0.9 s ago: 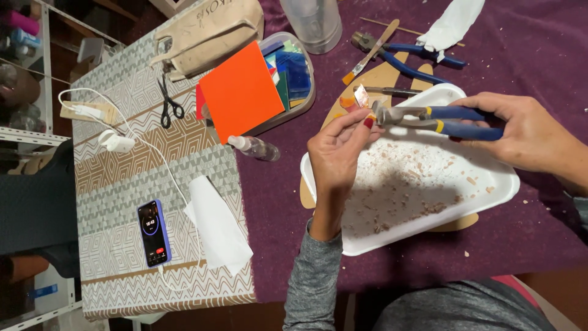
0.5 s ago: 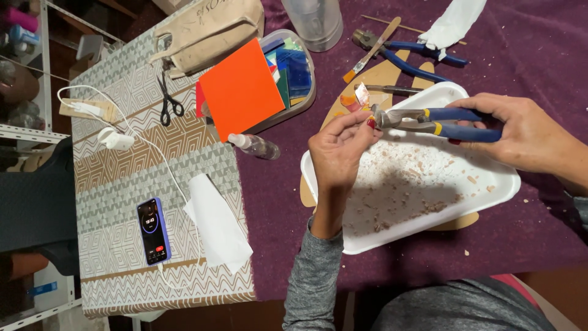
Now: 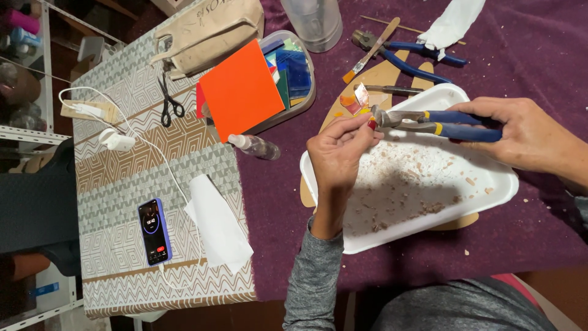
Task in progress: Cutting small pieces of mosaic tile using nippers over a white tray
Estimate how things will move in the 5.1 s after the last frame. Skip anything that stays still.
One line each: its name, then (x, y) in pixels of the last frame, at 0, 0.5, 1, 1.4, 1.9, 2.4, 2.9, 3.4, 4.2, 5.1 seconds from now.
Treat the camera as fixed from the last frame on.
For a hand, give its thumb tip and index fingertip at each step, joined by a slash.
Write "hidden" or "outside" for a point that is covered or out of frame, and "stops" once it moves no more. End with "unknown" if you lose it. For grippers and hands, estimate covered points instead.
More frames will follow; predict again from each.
small yellow mosaic tile piece: (374, 120) (375, 122) (373, 124) (371, 121) (366, 121) (372, 124) (374, 126) (375, 130) (362, 122) (358, 115)
left hand: (370, 126)/(372, 118) (371, 130)/(376, 120) (371, 130)/(374, 122) (366, 130)/(370, 113) (360, 125)/(364, 109) (365, 127)/(366, 116) (366, 129)/(371, 120) (365, 131)/(373, 123) (357, 125)/(357, 110) (357, 121)/(350, 111)
right hand: (457, 144)/(446, 114) (461, 143)/(446, 122) (466, 143)/(451, 121) (467, 143)/(455, 110) (480, 143)/(454, 102) (480, 145)/(454, 102) (478, 147)/(449, 104) (485, 142)/(454, 108) (479, 143)/(453, 107) (469, 141)/(457, 102)

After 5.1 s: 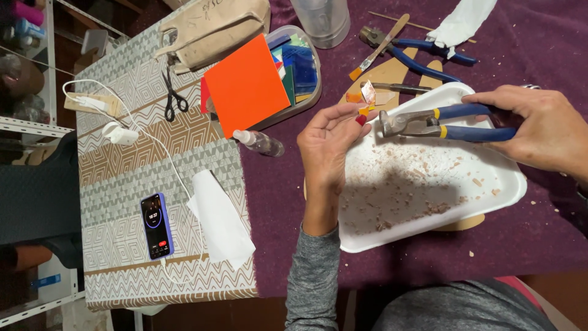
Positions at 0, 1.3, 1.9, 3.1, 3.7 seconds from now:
small yellow mosaic tile piece: (364, 112) (377, 123) (381, 124) (382, 125) (376, 119)
left hand: (362, 118)/(356, 109) (373, 127)/(370, 117) (376, 128)/(374, 119) (377, 128)/(375, 118) (371, 125)/(369, 106)
right hand: (475, 140)/(464, 101) (468, 145)/(455, 107) (471, 143)/(456, 107) (472, 148)/(456, 110) (472, 139)/(465, 118)

